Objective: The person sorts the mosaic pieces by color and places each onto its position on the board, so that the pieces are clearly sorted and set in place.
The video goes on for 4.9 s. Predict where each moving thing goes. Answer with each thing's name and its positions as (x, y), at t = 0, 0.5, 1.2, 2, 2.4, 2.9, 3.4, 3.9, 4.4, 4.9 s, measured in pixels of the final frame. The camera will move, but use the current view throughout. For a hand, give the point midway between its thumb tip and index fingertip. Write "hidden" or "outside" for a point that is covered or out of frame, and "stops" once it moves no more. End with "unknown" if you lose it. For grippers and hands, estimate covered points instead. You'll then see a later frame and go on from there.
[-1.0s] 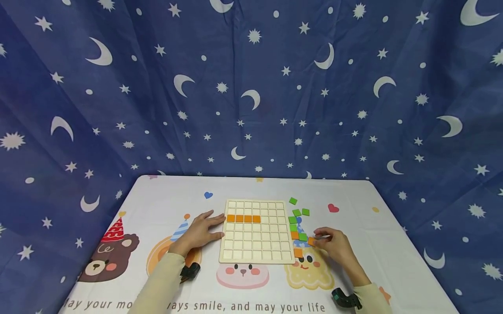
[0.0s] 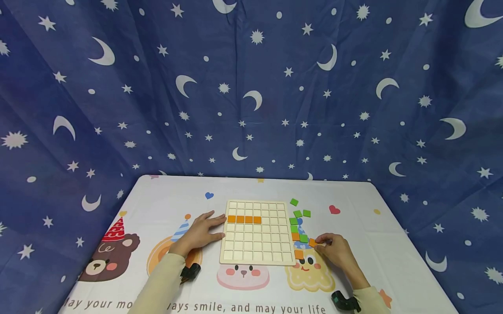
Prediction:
orange square tile: (314, 242) (315, 242) (311, 237) (293, 226) (282, 223) (273, 219) (269, 219) (266, 220) stops
right hand: (316, 244) (316, 244) (314, 236) (295, 225) (284, 222) (274, 218) (270, 217) stops

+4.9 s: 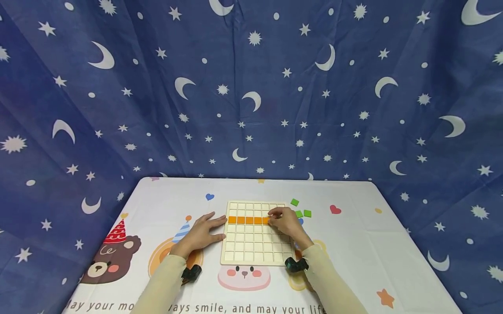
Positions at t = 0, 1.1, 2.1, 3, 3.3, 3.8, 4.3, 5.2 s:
orange square tile: (299, 255) (299, 255) (299, 255) (299, 255) (300, 254) (300, 254) (301, 254) (299, 237)
right hand: (267, 217) (284, 220) (302, 241) (300, 252) (300, 254) (301, 256) (302, 255) (299, 238)

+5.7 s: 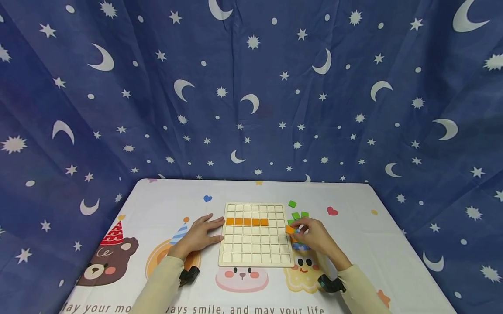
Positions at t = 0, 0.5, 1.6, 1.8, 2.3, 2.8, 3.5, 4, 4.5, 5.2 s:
orange square tile: (290, 230) (283, 224) (273, 222) stops
right hand: (290, 231) (282, 226) (273, 223) (273, 223) (272, 223) (275, 222) (284, 229) (291, 235) (295, 237) (296, 238)

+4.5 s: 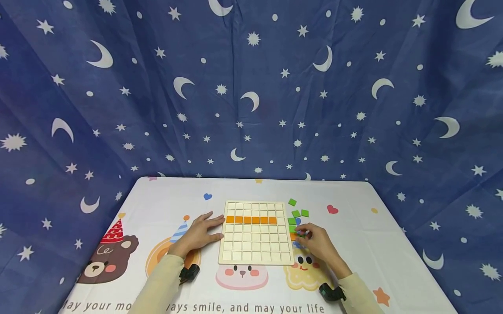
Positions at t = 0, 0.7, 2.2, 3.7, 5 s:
orange square tile: (293, 237) (294, 236) (294, 232) (282, 219) (280, 221)
right hand: (295, 235) (295, 236) (296, 230) (283, 218) (283, 217)

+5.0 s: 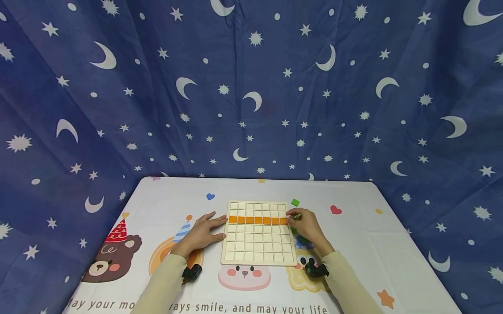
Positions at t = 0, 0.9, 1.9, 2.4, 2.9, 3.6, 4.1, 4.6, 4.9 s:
green square tile: hidden (305, 239) (304, 238) (305, 238) (302, 234) (284, 226) (268, 223) (255, 222) (247, 222)
right hand: (286, 217) (301, 226) (305, 238) (307, 238) (303, 231) (285, 224) (270, 222) (257, 220) (248, 221)

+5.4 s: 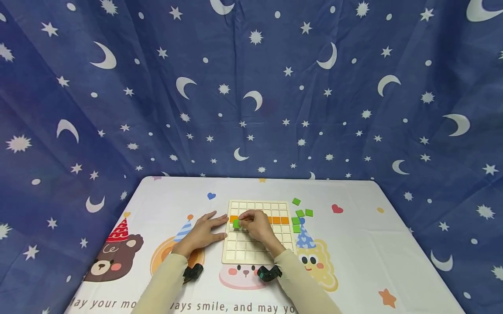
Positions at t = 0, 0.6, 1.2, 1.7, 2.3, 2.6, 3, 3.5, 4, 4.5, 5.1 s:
right hand: (238, 222) (235, 223) (234, 225) (234, 225) (243, 219) (251, 217) (268, 216) (285, 217) (295, 218) (297, 225) (297, 228)

